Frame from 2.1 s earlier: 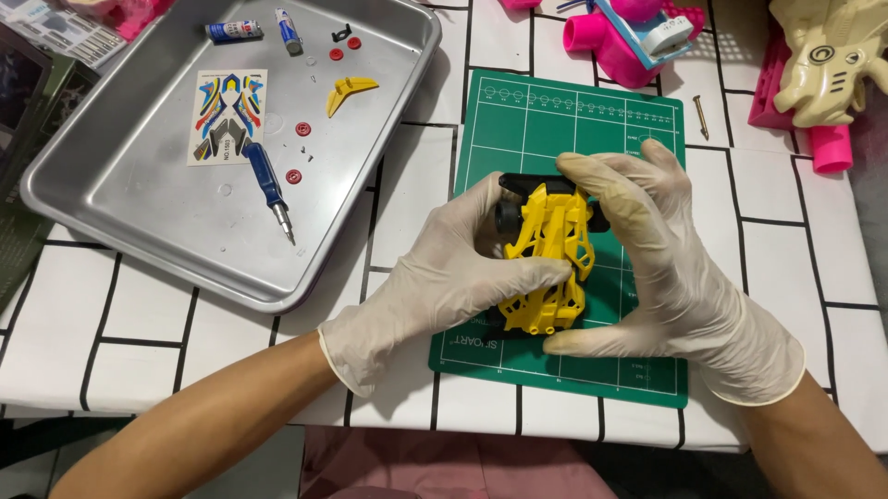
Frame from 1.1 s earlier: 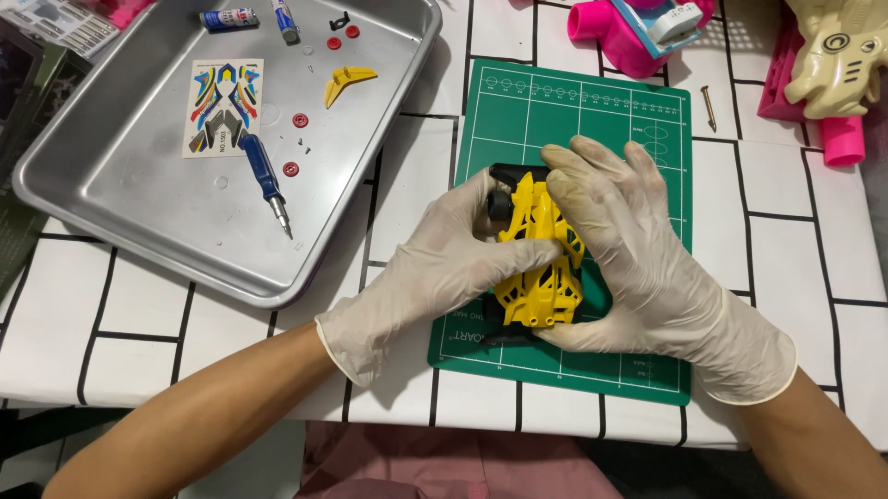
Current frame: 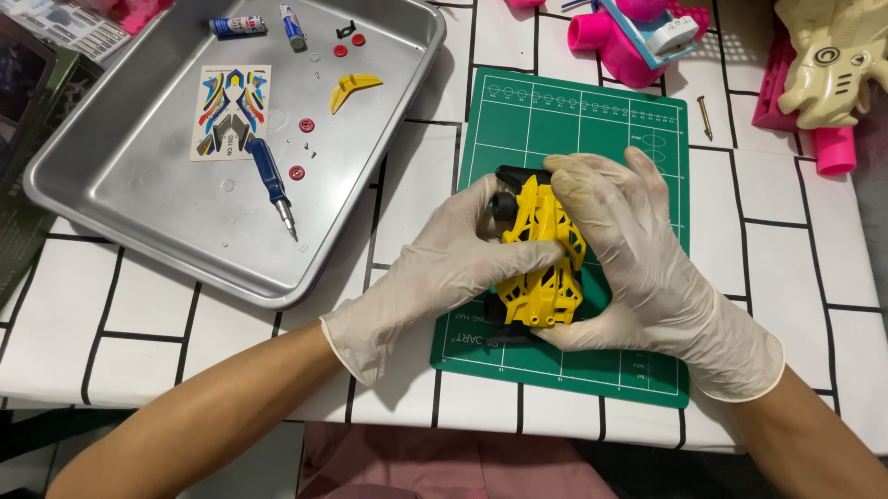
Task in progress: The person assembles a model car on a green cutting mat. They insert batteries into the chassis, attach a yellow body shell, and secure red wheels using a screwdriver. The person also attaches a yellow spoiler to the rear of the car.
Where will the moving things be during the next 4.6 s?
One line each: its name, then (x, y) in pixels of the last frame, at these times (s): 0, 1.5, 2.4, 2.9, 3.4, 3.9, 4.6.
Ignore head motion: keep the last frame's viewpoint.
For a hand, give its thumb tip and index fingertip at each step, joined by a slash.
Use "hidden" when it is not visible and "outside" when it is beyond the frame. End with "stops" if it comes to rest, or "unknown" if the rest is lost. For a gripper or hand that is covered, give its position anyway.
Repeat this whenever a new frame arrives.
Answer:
yellow and black model car: (537, 255) (537, 252) (542, 252) (542, 230) (542, 208) (539, 225) (537, 211)
left hand: (558, 253)/(538, 210) (515, 171)/(511, 128) (324, 31)/(346, 26) (509, 151)/(531, 152) (546, 282)/(563, 240) (520, 328)/(553, 229) (506, 329)/(559, 220)
right hand: (526, 328)/(553, 184) (544, 319)/(557, 157) (550, 324)/(549, 169) (549, 304)/(554, 156) (564, 268)/(559, 260) (572, 267)/(546, 283) (551, 265)/(530, 274)

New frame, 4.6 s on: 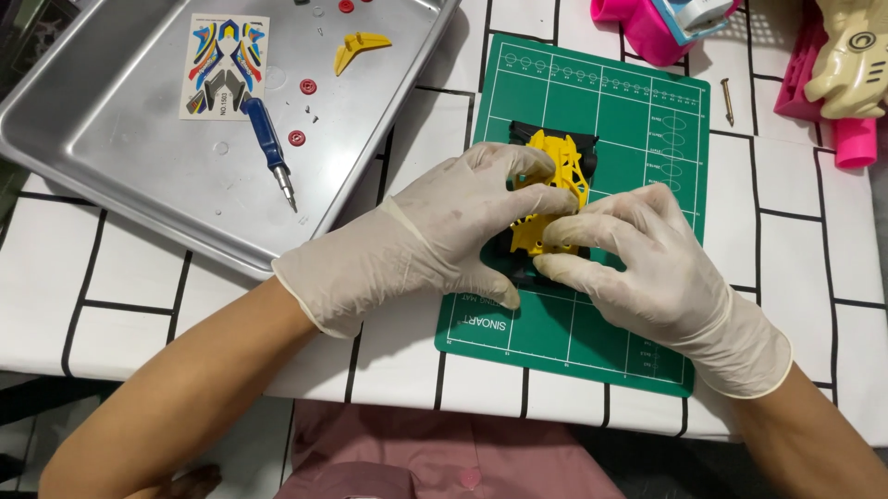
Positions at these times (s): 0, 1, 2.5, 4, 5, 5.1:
left hand: (510, 313)/(572, 202) (510, 305)/(571, 201) (515, 287)/(574, 196) (523, 274)/(574, 182) (547, 237)/(565, 172) (551, 239)/(561, 169)
right hand: (563, 249)/(541, 258) (571, 244)/(545, 256) (555, 241)/(538, 254) (577, 214)/(549, 238) (549, 254)/(557, 227) (552, 253)/(559, 227)

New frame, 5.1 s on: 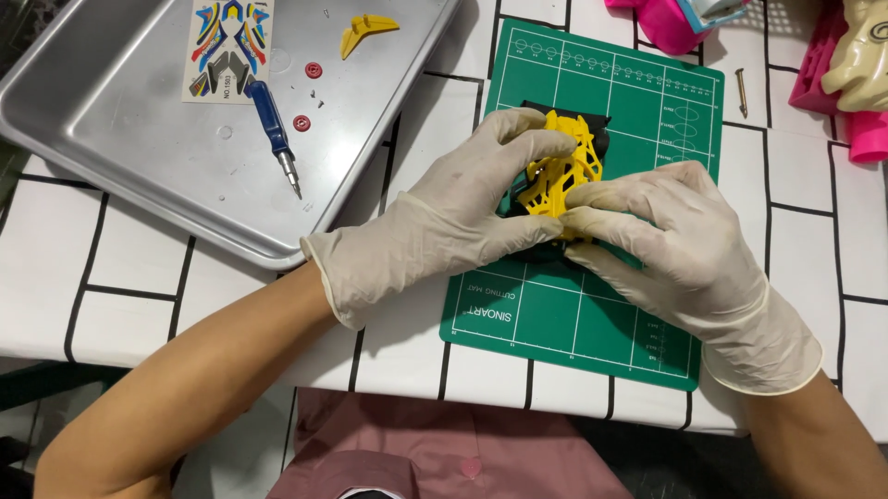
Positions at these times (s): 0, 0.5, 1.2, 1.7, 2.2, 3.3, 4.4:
yellow and black model car: (561, 173) (563, 175) (559, 166) (561, 180) (565, 204) (561, 214) (561, 216)
left hand: (561, 229)/(573, 157) (564, 228)/(567, 151) (564, 218)/(529, 94) (582, 219)/(514, 87) (591, 215)/(588, 165) (584, 238)/(587, 180) (593, 239)/(588, 192)
right hand: (562, 243)/(570, 216) (565, 231)/(574, 219) (561, 223)/(570, 221) (579, 226)/(585, 233) (592, 235)/(596, 240) (587, 247)/(567, 269) (578, 258)/(571, 268)

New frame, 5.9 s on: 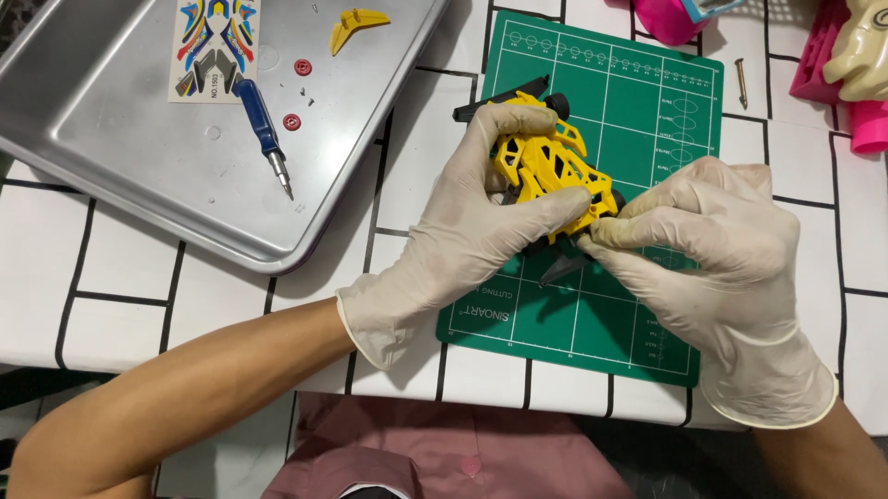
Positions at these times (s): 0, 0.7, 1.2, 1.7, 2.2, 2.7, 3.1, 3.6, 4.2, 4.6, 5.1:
yellow and black model car: (549, 173) (568, 178) (573, 183) (566, 190) (570, 198) stops
yellow spoiler: (355, 21) (355, 21) (355, 21) (355, 21) (355, 21) (355, 21) (376, 17) (513, 40) (593, 186) (603, 243) (586, 257)
left hand: (583, 200)/(554, 128) (591, 225)/(569, 102) (581, 241)/(560, 96) (574, 241)/(546, 106) (542, 158)/(509, 140) (348, 50)/(361, 12) (346, 67)/(346, 38) (436, 54)/(441, 32) (559, 187)/(575, 141) (581, 217)/(601, 199) (584, 223)/(607, 205)
right hand: (577, 234)/(601, 241) (645, 187)/(656, 154) (597, 235)/(604, 172) (595, 230)/(600, 203) (596, 227)/(594, 206) (608, 202)/(609, 190) (612, 199)/(612, 180) (622, 191)/(630, 162) (604, 204)/(597, 197) (592, 247)/(581, 251) (590, 235)/(603, 226)

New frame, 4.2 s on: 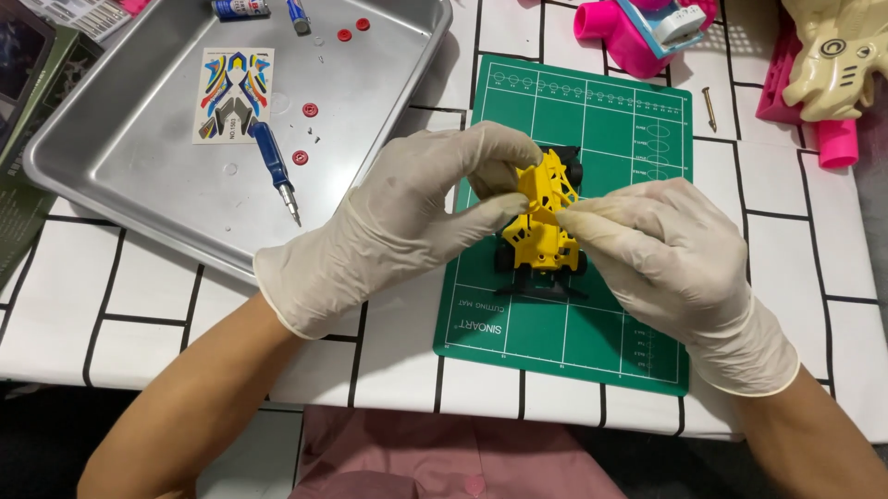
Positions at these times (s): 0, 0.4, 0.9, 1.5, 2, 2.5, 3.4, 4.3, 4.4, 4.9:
yellow and black model car: (544, 222) (544, 222) (544, 222) (546, 210) (546, 209) (544, 207) (546, 206) (545, 202) stops
yellow spoiler: (536, 197) (556, 245) (543, 259) (545, 260) (549, 261) (545, 260) (550, 255) (550, 251) stops
left hand: (531, 204)/(540, 164) (553, 231)/(568, 214) (557, 236)/(577, 220) (529, 282)/(548, 243) (547, 258)/(549, 246) (536, 247)/(529, 241) (543, 246)/(517, 254) (538, 235)/(526, 250) (541, 240)/(526, 250) (547, 236)/(528, 240)
right hand: (577, 219)/(568, 213) (568, 259)/(557, 262) (565, 247)/(573, 238) (563, 250)/(573, 246) (560, 249)/(570, 248) (564, 244)/(567, 248) (559, 251)/(569, 260) (560, 237)/(572, 256) (558, 233)/(574, 257) (556, 231)/(571, 252)

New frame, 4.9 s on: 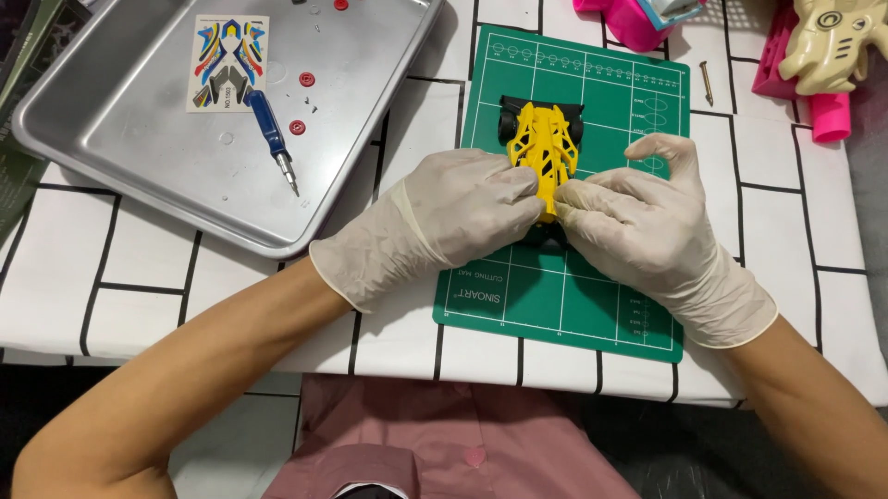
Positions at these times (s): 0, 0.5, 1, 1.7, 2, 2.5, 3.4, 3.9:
small red wheel: (307, 79) (307, 79) (307, 79) (366, 101) (395, 112) (447, 132) (499, 238) (498, 235)
left hand: (544, 204)/(526, 208) (531, 182)/(515, 203) (538, 192)/(533, 174) (302, 86)/(313, 70) (284, 82)/(304, 72) (445, 138)/(453, 128) (489, 238)/(498, 226) (491, 230)/(503, 233)
right hand: (554, 198)/(568, 218) (555, 201)/(564, 207) (562, 218)/(573, 197) (596, 176)/(600, 168) (597, 179)/(601, 171) (601, 174)/(603, 167) (595, 178)/(595, 170) (590, 180)/(594, 172)

